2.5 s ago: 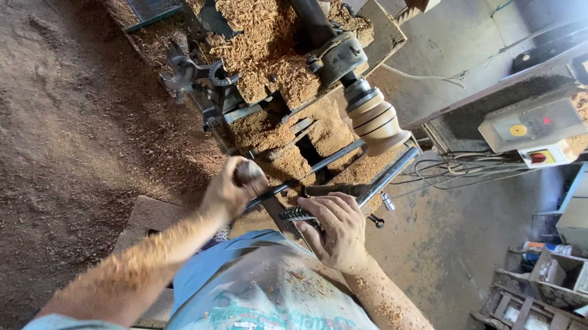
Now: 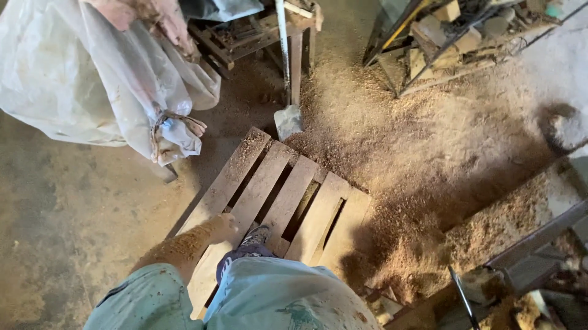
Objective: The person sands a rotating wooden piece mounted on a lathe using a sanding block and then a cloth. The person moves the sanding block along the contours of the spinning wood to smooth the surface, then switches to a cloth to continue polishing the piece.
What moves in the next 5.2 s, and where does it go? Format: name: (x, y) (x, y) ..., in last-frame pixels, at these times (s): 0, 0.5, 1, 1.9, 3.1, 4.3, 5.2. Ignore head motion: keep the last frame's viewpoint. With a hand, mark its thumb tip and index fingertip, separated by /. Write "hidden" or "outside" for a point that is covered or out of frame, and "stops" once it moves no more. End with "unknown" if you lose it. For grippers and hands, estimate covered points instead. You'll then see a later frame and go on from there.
brown folded cloth: (175, 124) (175, 124) (68, 212) hidden (457, 316) (516, 304) (514, 304)
left hand: (234, 229)/(234, 225) (142, 168)/(128, 154) (49, 223)/(15, 235) (253, 287)/(260, 279) (510, 319)/(500, 309) (561, 324)/(548, 314) (553, 327)/(551, 315)

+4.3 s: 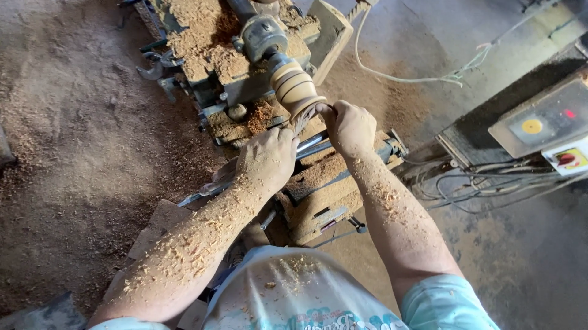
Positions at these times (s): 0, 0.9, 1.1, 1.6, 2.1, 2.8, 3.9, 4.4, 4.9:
left hand: (298, 142)/(285, 145) (299, 151)/(287, 143) (299, 153)/(288, 143) (301, 157)/(289, 143) (302, 160)/(293, 139) (304, 160)/(294, 139) (289, 134)/(282, 130) (284, 126)/(279, 124) (289, 129)/(279, 124)
right hand: (319, 108)/(333, 123) (316, 109)/(325, 124) (316, 109)/(325, 125) (321, 107)/(327, 124) (325, 106)/(327, 121) (322, 112)/(328, 124) (325, 102)/(328, 122) stops

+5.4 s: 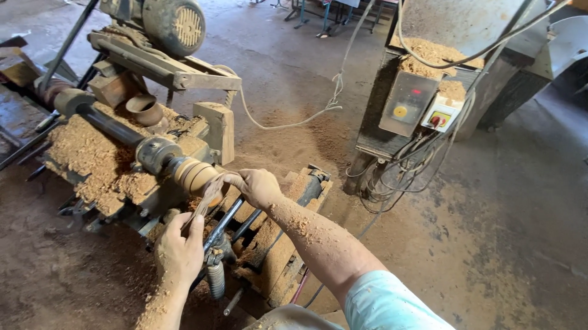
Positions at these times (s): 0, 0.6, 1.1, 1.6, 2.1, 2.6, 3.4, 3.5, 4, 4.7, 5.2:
brown folded cloth: (211, 191) (209, 202) (211, 203) (212, 200) (213, 195) (214, 191) (215, 187) (214, 190) (204, 187) (209, 186) (204, 189)
left hand: (197, 218)/(192, 215) (204, 220)/(200, 218) (210, 223)/(203, 220) (214, 223)/(204, 220) (210, 219)/(205, 222) (209, 209)/(194, 212) (208, 200)/(195, 210) (207, 203)/(198, 218) (202, 203)/(196, 224) (203, 202)/(203, 219) (187, 210)/(178, 199)
right hand: (224, 178)/(236, 184) (221, 183)/(237, 192) (224, 188)/(238, 196) (224, 186)/(238, 195) (224, 178)/(239, 187) (234, 173)/(244, 185) (230, 174)/(241, 185) (230, 176)/(242, 187) (221, 170)/(236, 183) (224, 170)/(232, 186) (228, 193)/(226, 174)

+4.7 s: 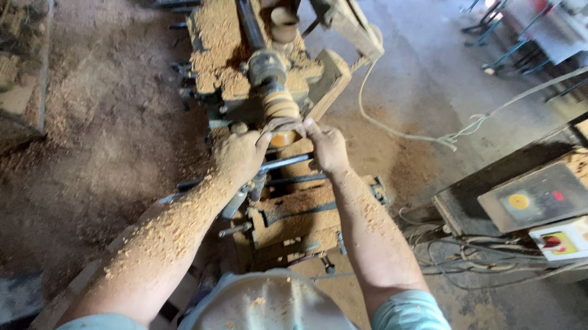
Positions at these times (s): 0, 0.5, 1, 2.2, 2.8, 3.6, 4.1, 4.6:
left hand: (270, 134)/(258, 149) (253, 130)/(254, 116) (263, 144)/(272, 129) stops
right hand: (306, 121)/(302, 140) (294, 143)/(305, 126) (307, 120)/(313, 127) (304, 126)/(310, 135) stops

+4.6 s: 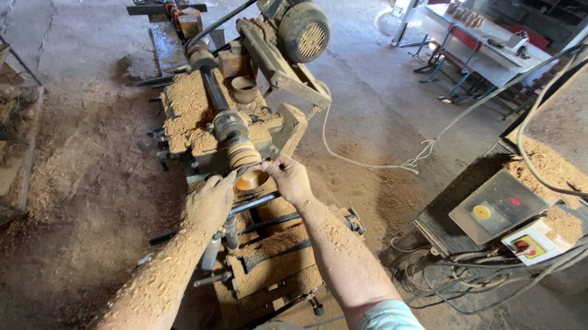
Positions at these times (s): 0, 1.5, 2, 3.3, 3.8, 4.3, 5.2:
brown folded cloth: (248, 168) (248, 168) (246, 167) (245, 163) (242, 160) (246, 162) (239, 160)
left hand: (230, 190)/(235, 175) (233, 178)/(229, 179) (228, 171)/(224, 179) (228, 164)/(225, 175) (226, 161)/(225, 172) (225, 165)/(222, 177) (222, 164)/(221, 175)
right hand: (263, 165)/(271, 172) (266, 162)/(275, 170) (264, 163)/(270, 176) (258, 156)/(258, 173) (257, 155)/(253, 170) (265, 156)/(265, 174) (255, 154)/(259, 175)

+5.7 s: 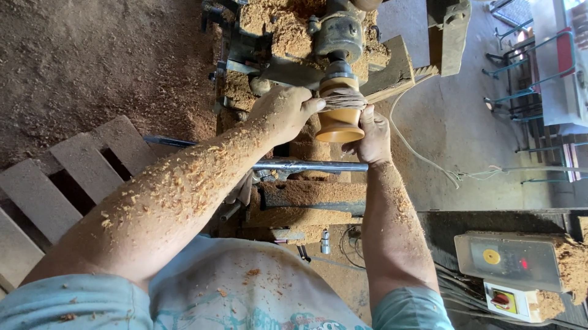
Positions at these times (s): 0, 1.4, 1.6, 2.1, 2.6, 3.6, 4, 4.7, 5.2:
brown folded cloth: (343, 100) (337, 89) (337, 89) (338, 93) (339, 92) (339, 109) (338, 111) (342, 91) (346, 90)
left hand: (323, 102)/(307, 114) (314, 90)/(299, 95) (311, 91)/(299, 97) (314, 93)/(303, 100) (314, 91)/(304, 99) (316, 99)/(304, 106) (318, 102)/(305, 108) (325, 92)/(303, 102) (326, 90)/(307, 98)
right hand: (366, 105)/(346, 125) (358, 84)/(344, 104) (361, 85)/(346, 104) (364, 98)/(354, 126) (366, 106)/(352, 128) (363, 114)/(353, 132) (362, 112)/(350, 129) (366, 102)/(351, 125) (368, 80)/(356, 105)

